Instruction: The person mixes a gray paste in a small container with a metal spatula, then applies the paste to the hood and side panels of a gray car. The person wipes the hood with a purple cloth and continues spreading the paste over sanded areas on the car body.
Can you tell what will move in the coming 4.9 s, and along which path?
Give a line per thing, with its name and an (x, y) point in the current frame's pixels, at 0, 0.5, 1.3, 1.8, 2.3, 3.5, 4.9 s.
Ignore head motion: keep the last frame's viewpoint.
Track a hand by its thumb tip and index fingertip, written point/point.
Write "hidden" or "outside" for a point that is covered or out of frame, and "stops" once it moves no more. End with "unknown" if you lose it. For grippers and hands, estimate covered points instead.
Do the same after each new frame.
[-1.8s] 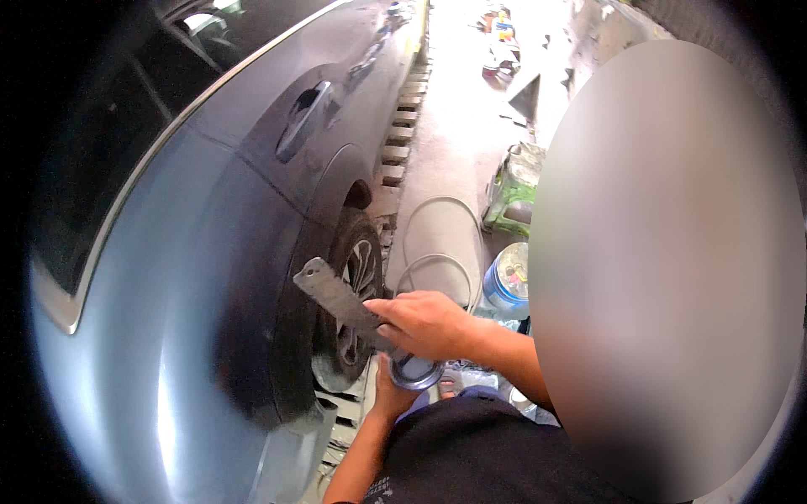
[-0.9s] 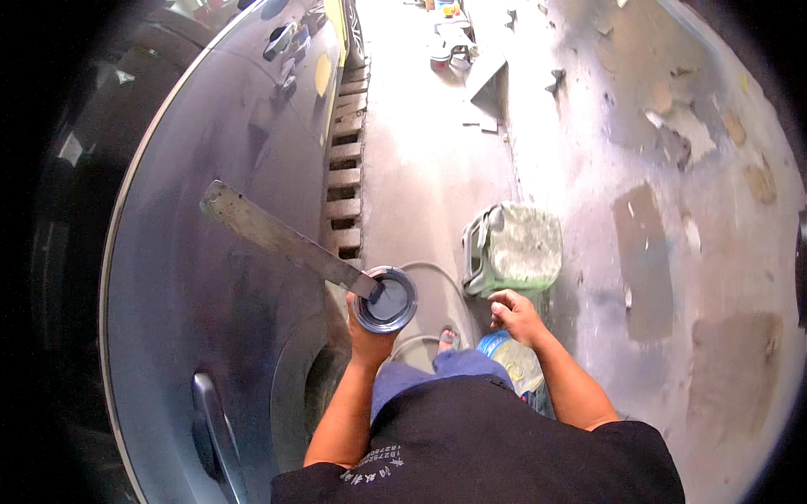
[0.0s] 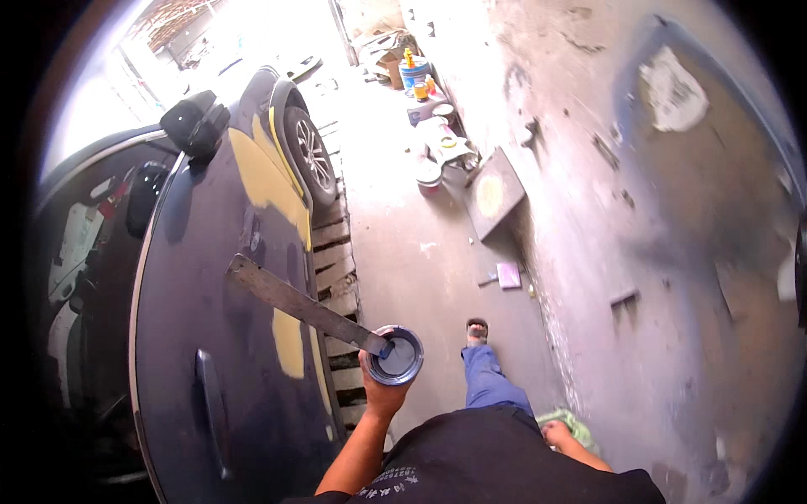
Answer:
small cup of gray-blue paste: (392, 355) (367, 165) (323, 67) (316, 51) (312, 43) (291, 61) (288, 46)
long metal spatula: (309, 309) (308, 148) (293, 61) (291, 49) (290, 40) (276, 60) (269, 50)
metal paint can with pouring lid: hidden (336, 82) (336, 82) (336, 82) (336, 82) (336, 82) (350, 44)
left hand: (416, 366)/(383, 339) (390, 171)/(357, 154) (333, 69)/(317, 63) (325, 51)/(310, 49) (318, 44)/(307, 41) (295, 58)/(285, 64) (293, 44)/(282, 47)
right hand: (544, 429)/(541, 428) (519, 203)/(516, 200) (441, 132)/(440, 135) (406, 86)/(405, 87) (398, 77)/(398, 79) (334, 79)/(337, 81) (333, 42)/(341, 42)

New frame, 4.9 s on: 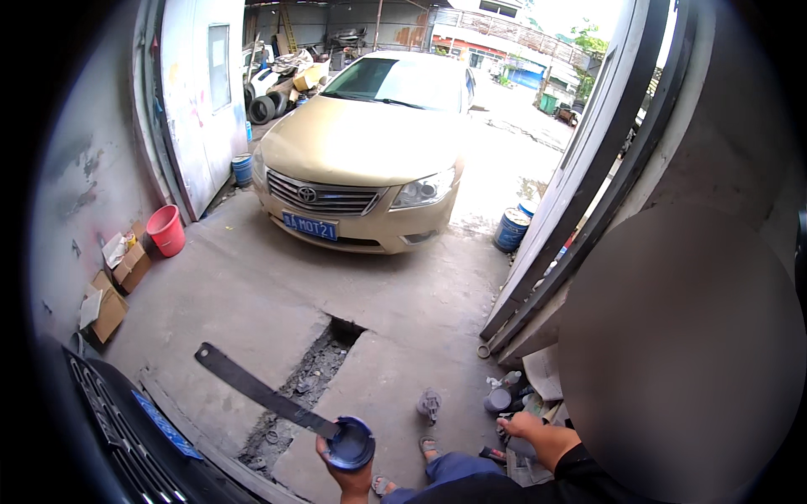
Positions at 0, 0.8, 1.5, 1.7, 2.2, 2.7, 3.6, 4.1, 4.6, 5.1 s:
small cup of gray-blue paste: (348, 445) (376, 430) (412, 432) (415, 434) (417, 439) (418, 437) (414, 425) (358, 466) (349, 436) (389, 418)
long metal spatula: (266, 394) (318, 347) (377, 334) (381, 338) (379, 345) (378, 343) (378, 335) (278, 461) (298, 435) (315, 377)
metal paint can with pouring lid: (523, 459) (494, 355) (469, 390) (472, 394) (466, 406) (463, 406) (462, 386) (418, 394) (428, 408) (428, 408)
left hand: (373, 445)/(321, 428) (399, 441)/(350, 414) (429, 440)/(382, 415) (433, 441)/(384, 418) (437, 445)/(386, 422) (436, 443)/(387, 420) (432, 433)/(386, 409) (376, 460)/(337, 455) (366, 436)/(328, 433) (403, 422)/(364, 410)
right hand: (496, 421)/(513, 422) (511, 380)/(534, 345) (483, 424)/(499, 381) (499, 422)/(497, 393) (475, 456)/(495, 412) (482, 442)/(489, 415) (470, 413)/(496, 355) (427, 377)/(428, 386) (410, 409)/(410, 407) (394, 380)/(383, 373)

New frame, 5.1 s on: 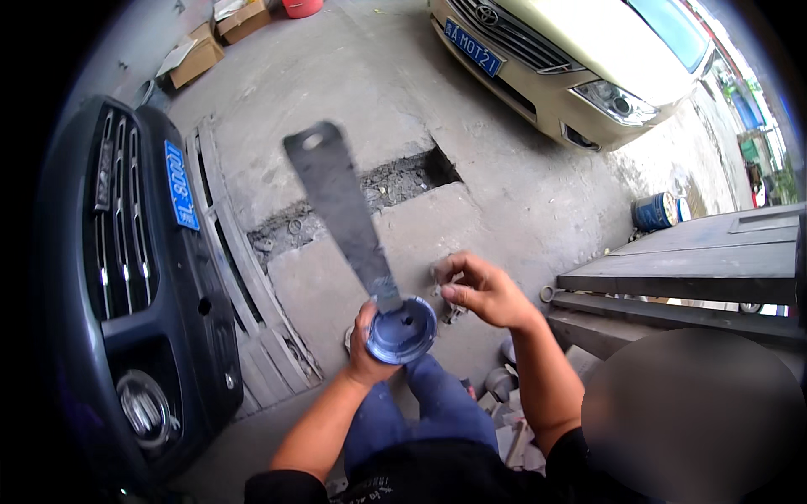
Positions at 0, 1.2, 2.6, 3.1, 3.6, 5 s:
small cup of gray-blue paste: (401, 330) (320, 481) (357, 485) (356, 488) (355, 484) (345, 479)
long metal spatula: (347, 217) outside outside outside outside outside
left hand: (414, 344)/(377, 301) (353, 484)/(285, 474) (388, 483)/(318, 481) (387, 484)/(318, 484) (390, 481)/(316, 482) (377, 472)/(308, 479)
right hand: (443, 295)/(438, 273) outside outside outside outside outside

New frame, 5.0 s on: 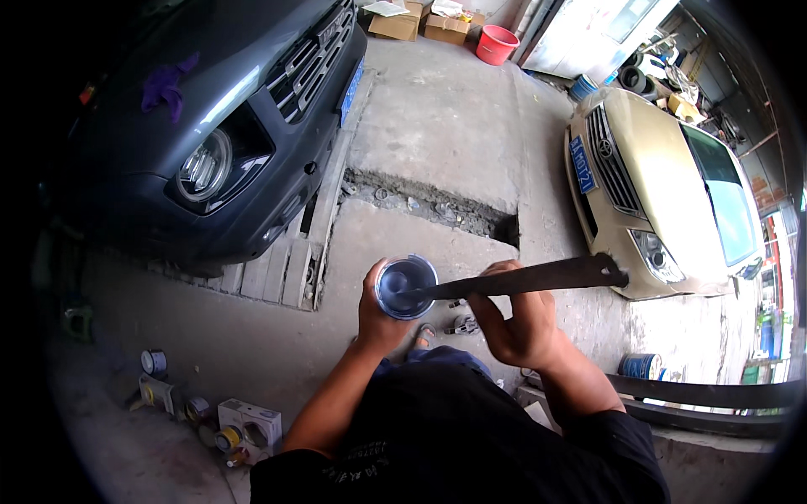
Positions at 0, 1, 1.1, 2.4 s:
long metal spatula: (520, 280) (512, 201) (500, 210) (471, 309)
right hand: (479, 292)/(479, 281) (491, 253)/(492, 239) (470, 264)/(464, 250) (466, 283)/(456, 275)

